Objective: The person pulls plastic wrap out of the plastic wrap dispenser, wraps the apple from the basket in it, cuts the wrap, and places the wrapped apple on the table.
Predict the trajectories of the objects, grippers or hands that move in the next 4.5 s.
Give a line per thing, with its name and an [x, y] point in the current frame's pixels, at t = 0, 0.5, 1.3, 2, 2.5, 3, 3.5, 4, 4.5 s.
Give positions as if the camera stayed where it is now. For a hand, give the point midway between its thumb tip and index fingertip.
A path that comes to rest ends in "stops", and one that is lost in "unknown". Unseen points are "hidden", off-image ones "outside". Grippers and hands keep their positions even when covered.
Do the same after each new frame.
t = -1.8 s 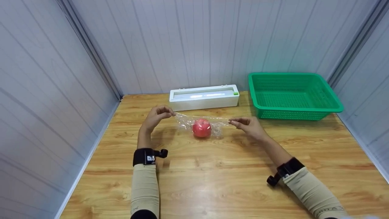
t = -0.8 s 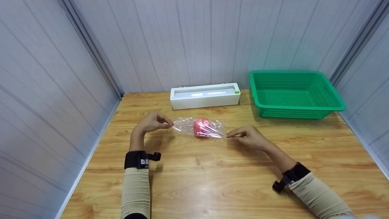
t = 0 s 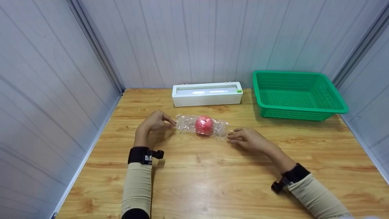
red apple: [204, 125] [204, 125] [205, 124] [205, 125] [206, 125] [207, 123] [208, 121] [209, 120] [211, 117]
clear plastic wrap sheet: [202, 126] [203, 124] [212, 125] [212, 125] [212, 125] [212, 123] [212, 121] [214, 118] [215, 117]
left hand: [172, 126] [172, 111] [204, 120] [203, 123] [206, 124] [207, 122] stops
right hand: [228, 139] [227, 136] [227, 135] [228, 136] [221, 127] [211, 123] [210, 121] [211, 118] [214, 115]

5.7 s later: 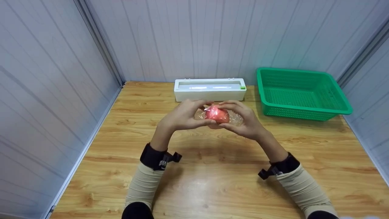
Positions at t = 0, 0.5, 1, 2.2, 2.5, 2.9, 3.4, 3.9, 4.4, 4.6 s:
red apple: [217, 116] [225, 107] [226, 106] [225, 105] [226, 104] [228, 103] [227, 105] [227, 107] [217, 99] [218, 101]
clear plastic wrap sheet: [218, 116] [218, 105] [219, 103] [225, 105] [224, 104] [226, 103] [226, 105] [228, 107] [224, 100] [225, 102]
left hand: [212, 111] [196, 92] [198, 95] [213, 103] [213, 101] [209, 94] [224, 103] [226, 104] [217, 96] [220, 99]
right hand: [218, 116] [228, 103] [230, 101] [228, 102] [229, 100] [233, 98] [233, 98] [232, 99] [231, 99] [225, 104]

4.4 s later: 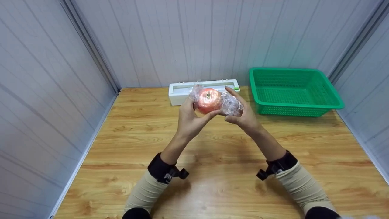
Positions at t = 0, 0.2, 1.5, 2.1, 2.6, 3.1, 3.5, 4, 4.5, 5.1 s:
red apple: [208, 101] [210, 103] [215, 107] [215, 108] [214, 109] [215, 109] [212, 107] [214, 105] [214, 105] [210, 100]
clear plastic wrap sheet: [216, 102] [217, 103] [223, 108] [224, 109] [223, 110] [224, 110] [221, 107] [223, 106] [223, 106] [218, 101]
left hand: [208, 98] [212, 101] [215, 101] [218, 105] [217, 103] [217, 102] [199, 93] [204, 100] [205, 101] [201, 98]
right hand: [223, 100] [218, 106] [218, 107] [217, 108] [217, 109] [215, 109] [216, 107] [218, 106] [217, 105] [222, 102]

